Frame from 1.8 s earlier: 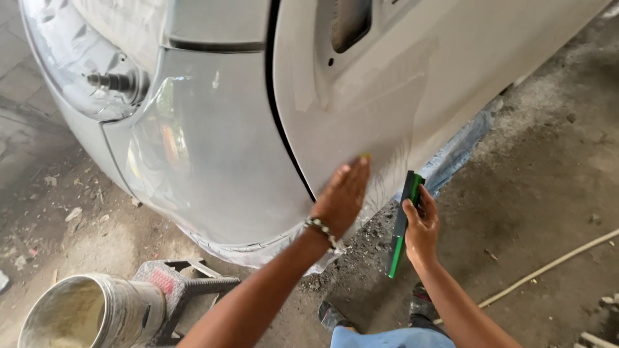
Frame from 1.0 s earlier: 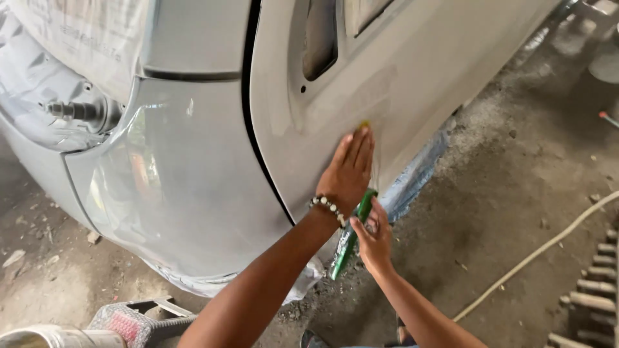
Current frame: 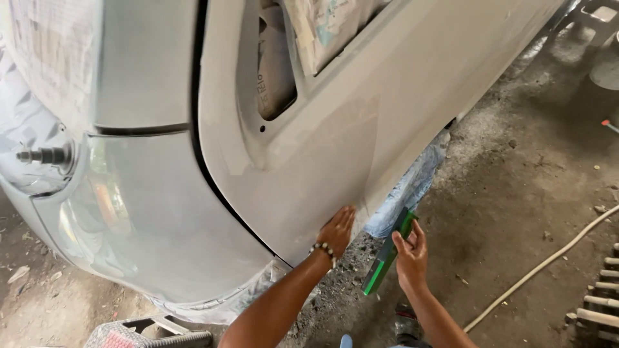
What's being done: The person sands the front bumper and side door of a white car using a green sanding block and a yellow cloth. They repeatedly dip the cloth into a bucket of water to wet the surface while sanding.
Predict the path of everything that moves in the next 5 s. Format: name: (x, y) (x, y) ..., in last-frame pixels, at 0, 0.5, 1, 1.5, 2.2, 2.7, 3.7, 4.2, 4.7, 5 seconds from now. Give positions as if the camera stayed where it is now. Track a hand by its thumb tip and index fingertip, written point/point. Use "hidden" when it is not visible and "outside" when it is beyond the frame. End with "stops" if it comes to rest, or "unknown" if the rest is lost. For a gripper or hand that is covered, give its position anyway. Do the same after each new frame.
green sanding block: (389, 251) (382, 244) (366, 185) (343, 170) (329, 170) (313, 179) (304, 177) (298, 181) (300, 223) (340, 196)
yellow cloth: (359, 139) (327, 165) (294, 192) (285, 184) (265, 208) (263, 210) (264, 212) (262, 213) (267, 218) (268, 217)
left hand: (381, 192)/(387, 168) (333, 231)/(343, 209) (280, 219)/(300, 191) (285, 209)/(295, 182) (266, 211)/(267, 190) (262, 208)/(260, 185) (269, 212)/(260, 187) (268, 212)/(260, 185) stops
right hand: (396, 235)/(412, 222) (385, 229)/(400, 213) (355, 186)/(381, 165) (330, 175)/(356, 148) (316, 180)/(344, 150) (313, 187)/(338, 156) (297, 190)/(317, 160) (291, 199)/(305, 176) (288, 241)/(303, 220) (331, 203)/(356, 182)

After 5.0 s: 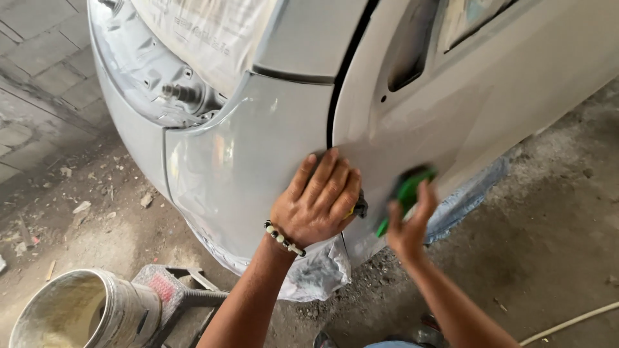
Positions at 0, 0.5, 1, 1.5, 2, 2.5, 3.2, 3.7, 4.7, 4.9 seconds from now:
green sanding block: (406, 198) (424, 198) (365, 222) (360, 240) (364, 241) (390, 229) (440, 172) (490, 112) (475, 137) (461, 156)
yellow cloth: (352, 207) (347, 207) (347, 211) (351, 205) (355, 206) (357, 183) (361, 185) (360, 190) hidden hidden
left hand: (353, 199)/(355, 173) (349, 198)/(352, 171) (349, 190)/(350, 170) (351, 187)/(353, 172) (356, 189)/(357, 168) (363, 187)/(369, 177) (369, 180)/(371, 170) (364, 191)/(368, 179) (506, 87)/(512, 67) (503, 97)/(513, 74)
right hand: (395, 205)/(426, 186) (416, 190)/(447, 181) (354, 236)/(380, 210) (351, 254)/(375, 225) (360, 244)/(380, 223) (381, 230)/(414, 207) (434, 170)/(474, 149) (473, 112)/(512, 87) (476, 123)/(506, 96) (467, 136)/(494, 117)

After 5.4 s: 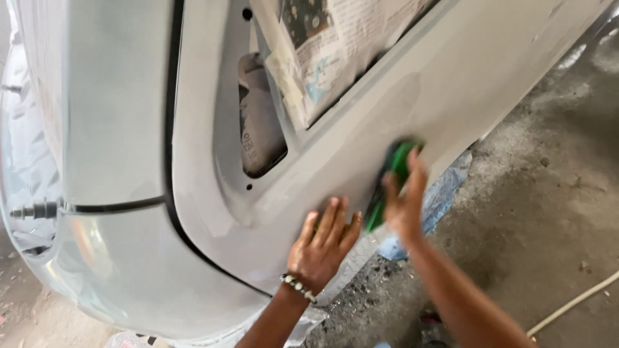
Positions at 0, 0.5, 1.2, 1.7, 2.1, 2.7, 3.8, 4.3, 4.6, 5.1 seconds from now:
green sanding block: (391, 184) (409, 138) (416, 113) (382, 191) (358, 227) (382, 220) (383, 213) (398, 194) (382, 198) (402, 180)
yellow cloth: hidden (303, 247) (305, 245) (306, 241) (324, 235) (350, 219) (358, 221) (357, 215) (357, 211) (356, 217)
left hand: (338, 240)/(355, 211) (310, 228)/(301, 200) (312, 227)/(301, 201) (312, 226)/(301, 199) (329, 218)/(319, 190) (353, 200)/(348, 171) (361, 203)/(357, 177) stops
right hand: (391, 172)/(418, 150) (399, 128)/(439, 102) (405, 103)/(442, 74) (387, 176)/(416, 159) (369, 210)/(396, 193) (392, 205)/(408, 198) (393, 195)/(413, 185) (406, 179)/(424, 172) (390, 186)/(412, 171) (412, 163)/(431, 154)

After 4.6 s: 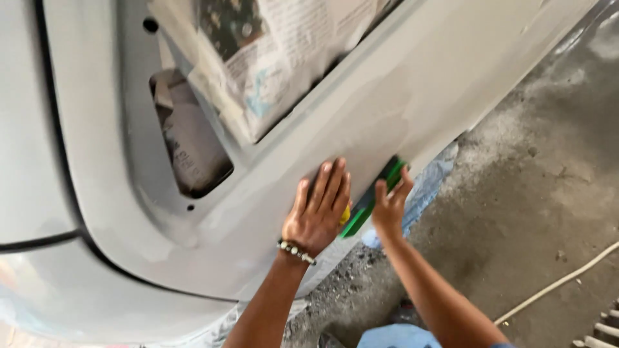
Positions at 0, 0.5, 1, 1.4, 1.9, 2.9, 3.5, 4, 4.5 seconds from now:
green sanding block: (373, 196) (395, 179) (398, 172) (401, 161) (386, 155) (434, 98) (412, 115) (427, 114) (393, 161)
left hand: (349, 205)/(345, 178) (346, 205)/(343, 178) (346, 203)/(343, 176) (349, 201)/(346, 176) (347, 204)/(346, 179) (351, 204)/(349, 179) (352, 207)/(350, 183) (340, 218)/(351, 195) (361, 174)/(369, 150)
right hand: (382, 185)/(406, 170) (406, 162)/(426, 153) (400, 159)/(425, 144) (401, 150)/(429, 130) (398, 135)/(428, 110) (433, 74)/(468, 49) (416, 93)/(451, 58) (424, 103)/(458, 81) (384, 164)/(407, 138)

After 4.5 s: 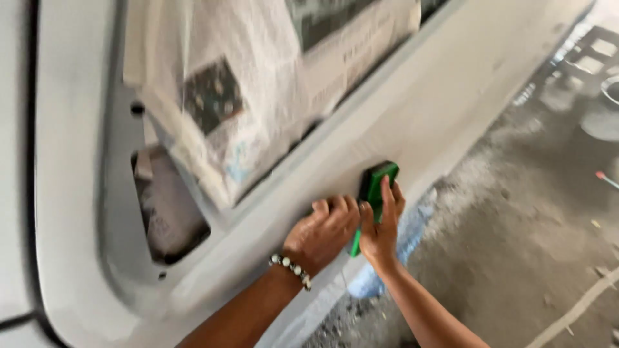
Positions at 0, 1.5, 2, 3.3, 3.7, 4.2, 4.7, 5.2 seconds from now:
green sanding block: (372, 203) (402, 189) (363, 238) (356, 246) (367, 213) (393, 142) (446, 110) (436, 140)
left hand: (342, 219)/(348, 195) (368, 174)/(375, 141) (369, 169)/(373, 141) (369, 168)/(368, 142) (364, 173)/(364, 146) (367, 171)/(378, 135) (373, 175)/(372, 150) (375, 173)/(373, 147)
right hand: (364, 206)/(385, 181) (405, 177)/(422, 163) (374, 223)/(391, 208) (369, 227)/(387, 215) (364, 195)/(383, 169) (394, 132)/(411, 103) (434, 98)/(458, 74) (425, 135)/(449, 112)

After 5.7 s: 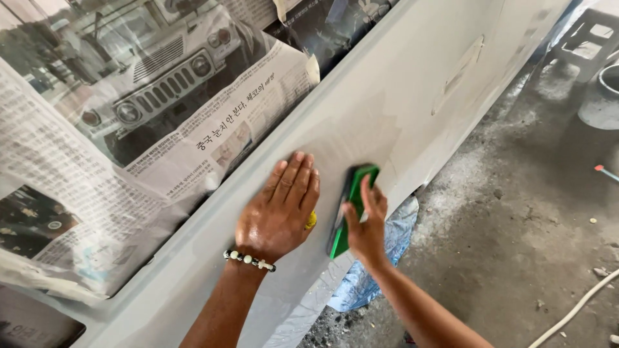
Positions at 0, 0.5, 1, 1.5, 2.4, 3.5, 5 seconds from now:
green sanding block: (352, 210) (369, 217) (368, 234) (331, 272) (323, 293) (347, 265) (351, 216)
yellow cloth: (310, 220) (328, 230) (331, 235) (332, 232) hidden hidden hidden
left hand: (312, 207)/(311, 172) (331, 222)/(332, 185) (334, 224)/(332, 189) (333, 219)/(331, 187) (316, 274)/(322, 246) (311, 286)/(317, 259) (345, 168)/(342, 157)
right hand: (358, 193)/(380, 166) (371, 204)/(392, 188) (374, 219)/(391, 209) (344, 258)/(361, 245) (330, 278)/(347, 266) (349, 250)/(366, 238) (357, 202)/(375, 181)

